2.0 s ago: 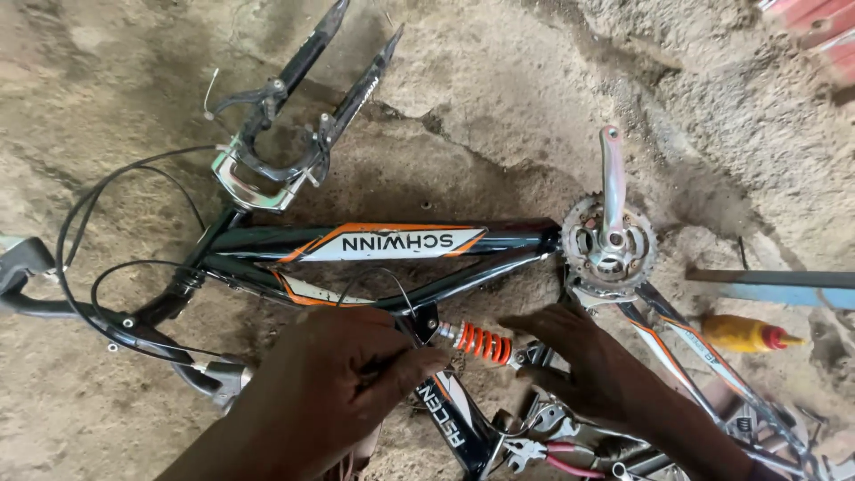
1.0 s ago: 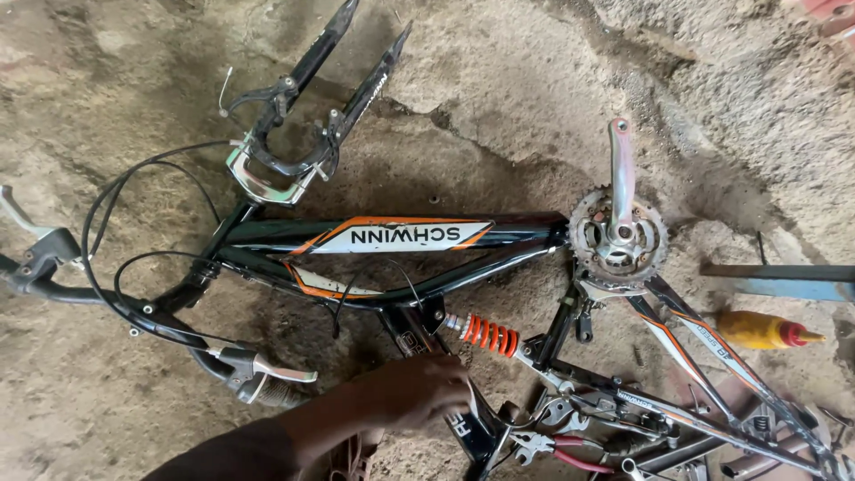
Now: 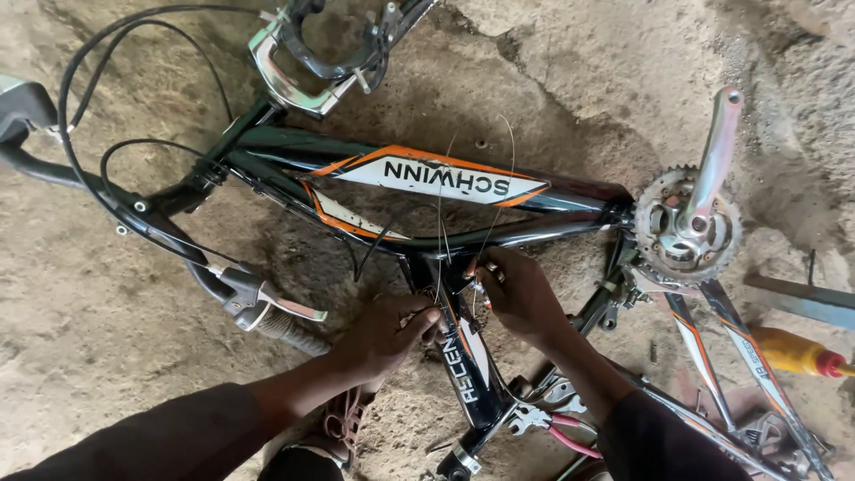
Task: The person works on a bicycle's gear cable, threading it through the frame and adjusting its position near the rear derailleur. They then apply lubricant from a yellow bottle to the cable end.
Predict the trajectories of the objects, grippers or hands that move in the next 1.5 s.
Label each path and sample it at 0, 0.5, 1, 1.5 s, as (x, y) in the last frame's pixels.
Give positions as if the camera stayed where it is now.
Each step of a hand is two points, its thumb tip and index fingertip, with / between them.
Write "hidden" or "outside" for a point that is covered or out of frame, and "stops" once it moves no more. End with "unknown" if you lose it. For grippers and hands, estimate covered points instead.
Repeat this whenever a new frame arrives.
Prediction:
thin steel gear cable: (441, 200) (434, 203) (437, 212) (441, 227)
right hand: (476, 268)/(472, 272) (475, 269)/(472, 274) (473, 274)/(470, 277) (463, 303)/(461, 297)

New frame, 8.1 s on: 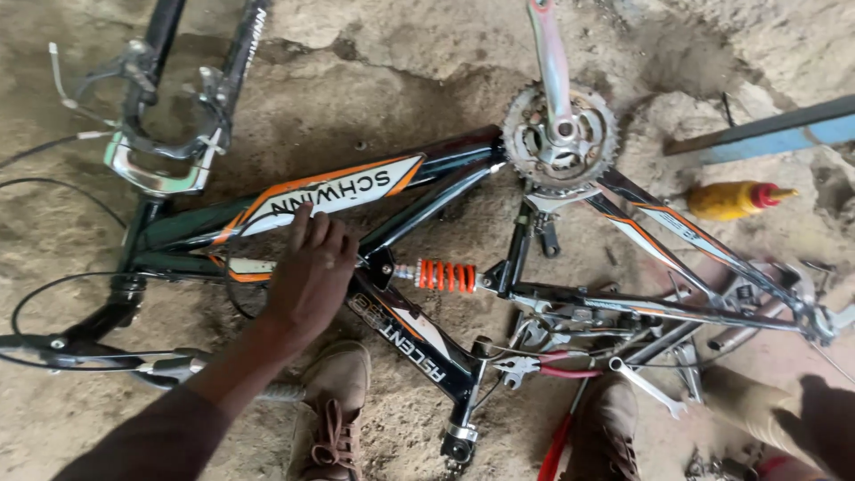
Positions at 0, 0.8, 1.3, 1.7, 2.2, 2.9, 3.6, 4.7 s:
thin steel gear cable: (355, 257) (357, 262) (351, 262) (353, 257) (366, 265) (343, 245) (381, 293) (499, 364)
left hand: (345, 254)/(345, 237) (324, 251)/(338, 244) (321, 254)/(329, 237) (311, 239)/(329, 244) (339, 239)/(360, 223) (374, 319)/(411, 297) (363, 269)/(372, 247) (367, 257)/(367, 241)
right hand: (815, 411)/(802, 390) (474, 345)/(468, 342) (499, 367)/(480, 356) (502, 369)/(483, 365) (500, 368)/(485, 371) (508, 366)/(478, 350) (552, 393)/(531, 383) (677, 413)/(671, 412)

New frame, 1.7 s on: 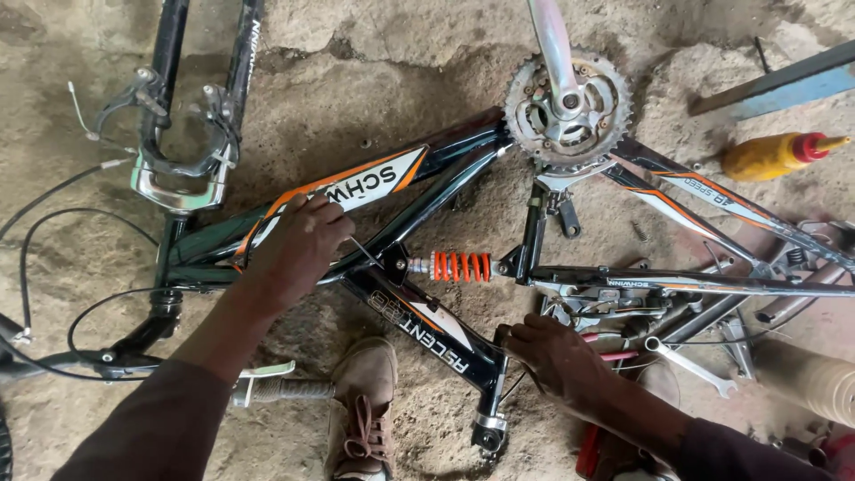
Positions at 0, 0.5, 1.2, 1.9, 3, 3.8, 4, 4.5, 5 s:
thin steel gear cable: (366, 254) (378, 261) (356, 243) (394, 288) (523, 350) (676, 200) (678, 202) (637, 272) (642, 273)
left hand: (323, 240)/(341, 243) (350, 238)/(369, 220) (393, 313)/(428, 288) (371, 265)/(378, 243) (377, 253)/(375, 238) (541, 299)/(543, 299) (527, 292)/(557, 266) (512, 296)/(557, 257) (514, 298)/(561, 259)
right hand: (526, 354)/(506, 352) (525, 354)/(509, 358) (532, 351)/(500, 337) (582, 376)/(559, 367) (723, 390)/(717, 389) (761, 240)/(747, 233) (740, 259)/(735, 261) (741, 287)/(727, 278) (734, 294)/(729, 295)

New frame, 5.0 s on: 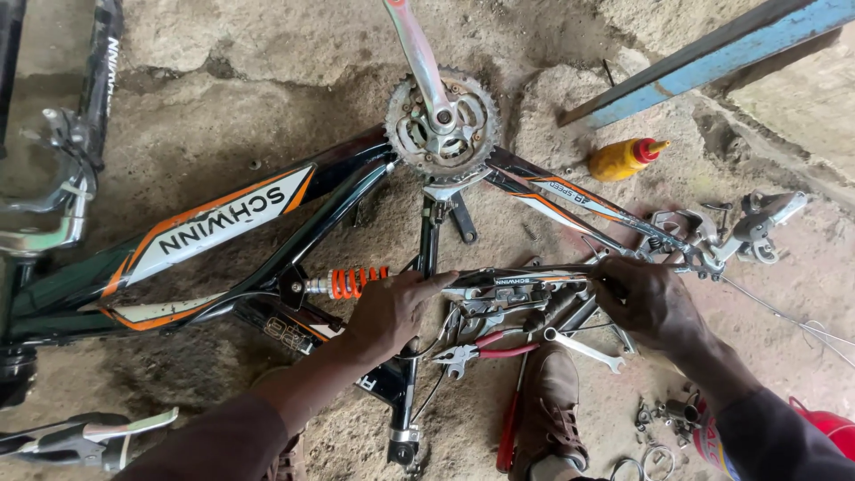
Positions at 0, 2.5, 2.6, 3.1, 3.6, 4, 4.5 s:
thin steel gear cable: (521, 271) (434, 295) (453, 293) (501, 272) (521, 270) (526, 267) (574, 256)
left hand: (415, 308)/(452, 266) (265, 259)/(262, 244) (227, 252)/(185, 227) (352, 309)/(350, 286) (431, 305)/(410, 305) (441, 308)/(424, 302) (527, 260)/(523, 249)
right hand: (592, 282)/(589, 284) (600, 238)/(601, 249) (598, 237)/(598, 249) (594, 241)/(592, 242) (611, 247)/(605, 255) (614, 255)/(607, 260) (629, 251)/(627, 262)

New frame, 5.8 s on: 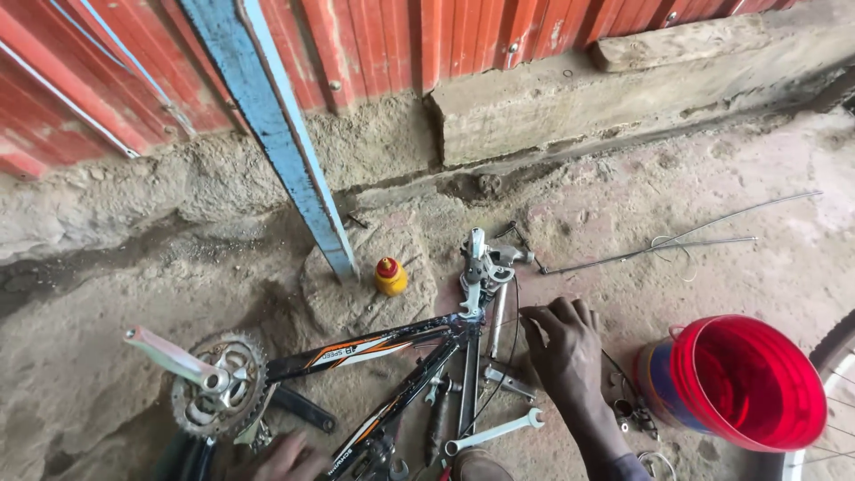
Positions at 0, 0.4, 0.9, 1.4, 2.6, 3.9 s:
thin steel gear cable: (448, 358) (486, 362) (484, 343) (475, 344) (479, 354) (474, 357)
left hand: (338, 477)/(331, 462) (419, 408)/(400, 375) (429, 411)/(407, 376) (429, 409)/(408, 376) (355, 409)/(348, 387) (360, 444)/(359, 430)
right hand: (524, 322)/(523, 315) (512, 284)/(507, 292) (517, 271)/(505, 279) (521, 290)/(512, 291) (456, 391)/(460, 402) outside

